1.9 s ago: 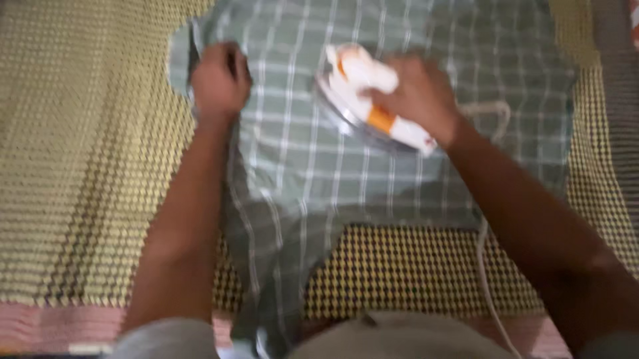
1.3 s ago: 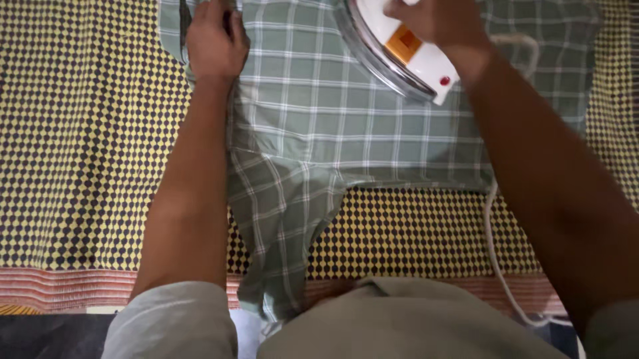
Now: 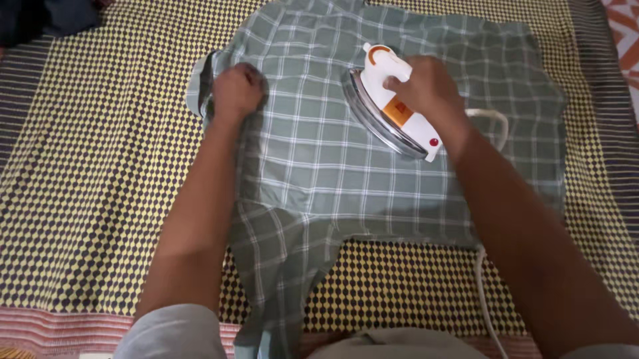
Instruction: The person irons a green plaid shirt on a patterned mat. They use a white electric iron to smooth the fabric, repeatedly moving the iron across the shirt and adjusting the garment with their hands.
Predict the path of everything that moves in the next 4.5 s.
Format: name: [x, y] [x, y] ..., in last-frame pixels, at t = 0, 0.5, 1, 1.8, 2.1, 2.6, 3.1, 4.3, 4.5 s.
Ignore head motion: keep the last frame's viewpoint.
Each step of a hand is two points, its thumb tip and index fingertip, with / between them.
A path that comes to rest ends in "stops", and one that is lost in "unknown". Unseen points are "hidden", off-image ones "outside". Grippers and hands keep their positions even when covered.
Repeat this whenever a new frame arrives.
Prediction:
white and orange electric iron: [393, 104] [414, 143] [379, 138] [363, 156] [413, 157] [436, 159] [436, 167] [436, 139] [436, 140]
left hand: [256, 74]/[254, 74] [256, 69]/[254, 66] [270, 109]/[262, 85] [267, 113]/[256, 89] [277, 125]/[254, 90] [304, 137]/[286, 101] [306, 140]/[294, 106] [300, 85]/[290, 81] [300, 82]/[292, 82]
right hand: [387, 83]/[404, 78] [401, 144]/[411, 133] [365, 139]/[392, 113] [349, 160]/[360, 129] [399, 159]/[419, 143] [421, 163]/[435, 140] [426, 171]/[438, 147] [428, 140]/[454, 119] [431, 142]/[456, 115]

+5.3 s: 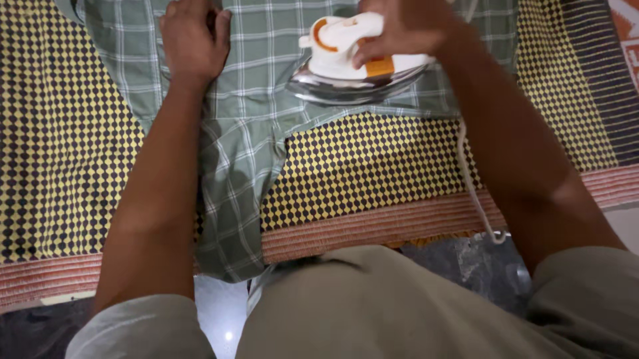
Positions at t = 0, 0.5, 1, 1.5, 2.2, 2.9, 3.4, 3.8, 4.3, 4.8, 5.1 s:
white and orange electric iron: [363, 62] [351, 59] [435, 42] [374, 45] [399, 45] [492, 49] [443, 71] [478, 73] [380, 101] [369, 93] [356, 106]
left hand: [225, 18]/[216, 19] [222, 16]/[214, 16] [230, 25]/outside [224, 20]/outside [217, 27]/[207, 4] [193, 30]/[186, 7] [193, 26]/[189, 3] [192, 23]/[187, 1] [193, 19]/outside [196, 21]/outside [288, 165]/[271, 147]
right hand: [357, 66]/[365, 23] [340, 57]/[340, 32] [426, 40]/[447, 7] [367, 46]/[372, 11] [384, 43]/[409, 14] [485, 44]/[510, 34] [435, 74]/[451, 49] [473, 77]/[493, 52] [381, 107]/[384, 78] [361, 92]/[385, 69] [347, 114]/[363, 88]

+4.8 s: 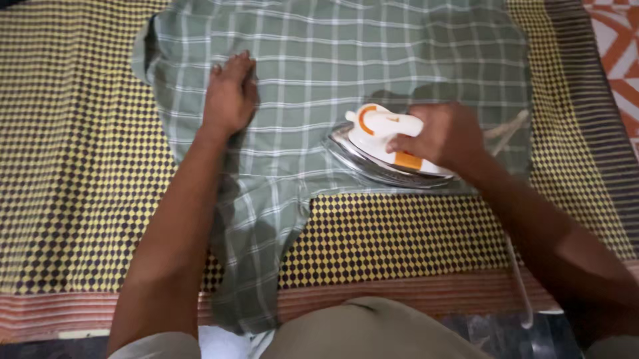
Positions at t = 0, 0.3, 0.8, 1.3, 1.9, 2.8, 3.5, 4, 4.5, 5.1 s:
white and orange electric iron: [395, 150] [382, 160] [380, 151] [385, 148] [346, 150] [283, 149] [306, 138] [310, 135] [299, 138] [321, 130]
green plaid shirt: [334, 78] [334, 78] [344, 88] [345, 87] [347, 90] [341, 86] [342, 83] [328, 71] [330, 73] [339, 77]
left hand: [253, 77]/[253, 59] [317, 208]/[304, 189] [308, 219]/[302, 218] [275, 176]/[279, 172] [168, 88]/[166, 104] [171, 102]/[162, 108] [177, 99]/[164, 110] [175, 92]/[161, 103] [177, 97]/[162, 109] [181, 96]/[163, 110]
right hand: [389, 149]/[412, 131] [374, 166]/[390, 145] [371, 154]/[386, 132] [375, 150]/[394, 132] [337, 152]/[357, 130] [274, 157]/[282, 131] [300, 144]/[313, 116] [307, 142]/[312, 110] [290, 142]/[302, 117] [311, 132]/[327, 108]

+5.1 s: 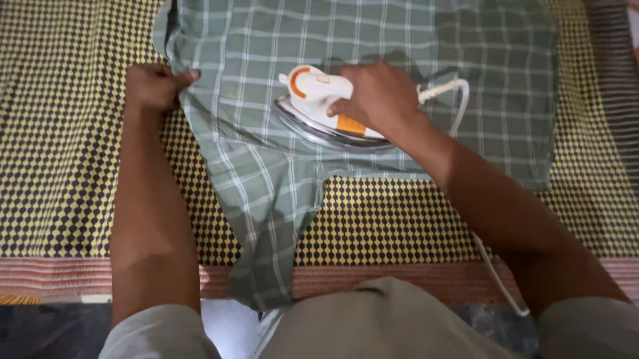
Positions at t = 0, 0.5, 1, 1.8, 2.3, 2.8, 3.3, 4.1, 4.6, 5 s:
white and orange electric iron: [339, 112] [392, 103] [372, 84] [538, 93] [580, 95] [613, 115] outside [588, 86] [606, 64] [635, 87]
green plaid shirt: [357, 58] [359, 54] [353, 62] [345, 52] [348, 58] [342, 56] [348, 52] [352, 54] [349, 47] [346, 47]
left hand: [196, 74]/[177, 89] [197, 78]/[179, 93] [192, 83]/[179, 96] [190, 88]/[176, 106] [194, 93]/[179, 108] [188, 97]/[171, 120] [194, 92]/[175, 112] [200, 100]/[184, 120] [192, 94]/[178, 114] [191, 92]/[175, 111]
right hand: [329, 114]/[346, 89] [383, 104]/[401, 80] [364, 86]/[377, 61] [532, 83]/[558, 57] [574, 81]/[604, 68] [609, 104]/outside outside [604, 51]/[633, 65] [631, 35]/outside outside

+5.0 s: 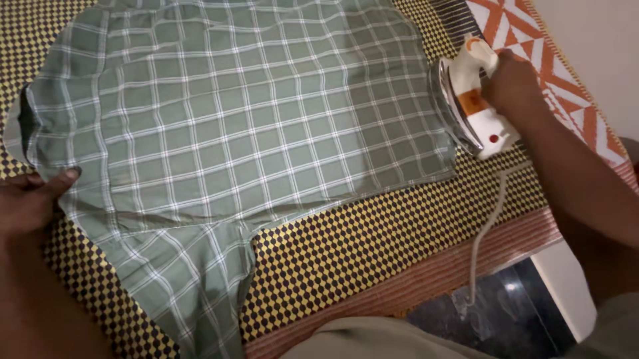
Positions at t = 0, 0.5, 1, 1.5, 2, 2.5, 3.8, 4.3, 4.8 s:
white and orange electric iron: [473, 98] [425, 120] [508, 126] [513, 111] [526, 92] [522, 99] [497, 114] stops
green plaid shirt: [242, 98] [239, 100] [238, 97] [239, 105] [227, 106] [227, 102] [252, 167] [260, 168] [261, 171]
left hand: [72, 174]/[55, 198] [70, 175]/[51, 196] [68, 175]/[47, 206] [77, 179]/[69, 200] [72, 186]/[81, 199] [69, 176]/[78, 194] [81, 323]/[69, 354] [44, 235]/outside [58, 134]/[40, 136]
right hand: [480, 77]/[496, 62] [434, 107]/[443, 90] [513, 115]/[523, 93] [522, 92]/[529, 100] [548, 80]/[547, 84] [545, 92]/[542, 88] [469, 217]/[483, 202] [365, 180]/[376, 152] [341, 165]/[352, 130]

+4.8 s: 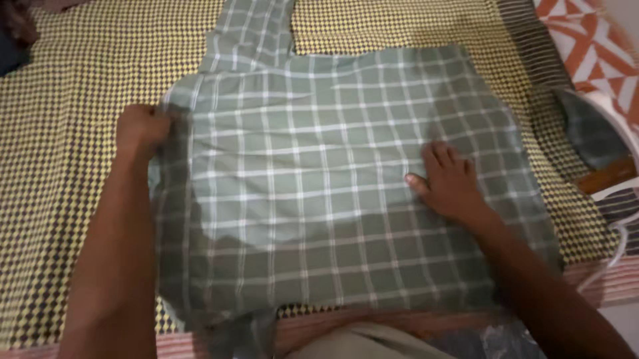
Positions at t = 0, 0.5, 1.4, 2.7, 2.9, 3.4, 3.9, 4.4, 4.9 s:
white and orange electric iron: [603, 146] [603, 146] [603, 146] [603, 146] [603, 146] [600, 155] [464, 165] [308, 176] [293, 182]
green plaid shirt: [329, 174] [315, 192] [310, 167] [333, 165] [333, 165] [333, 165] [331, 190] stops
left hand: [173, 121]/[160, 121] [203, 82]/[196, 81] [305, 85]/[293, 55] [328, 183]/[313, 144] [313, 184]/[295, 140] [203, 183]/[179, 167] [137, 181]/[130, 191] [150, 169]/[147, 177] [144, 169]/[144, 171]
right hand: [408, 178]/[424, 146] [429, 63]/[422, 48] [395, 71]/[407, 46] [483, 144]/[487, 125] outside [604, 145]/[606, 143] unknown

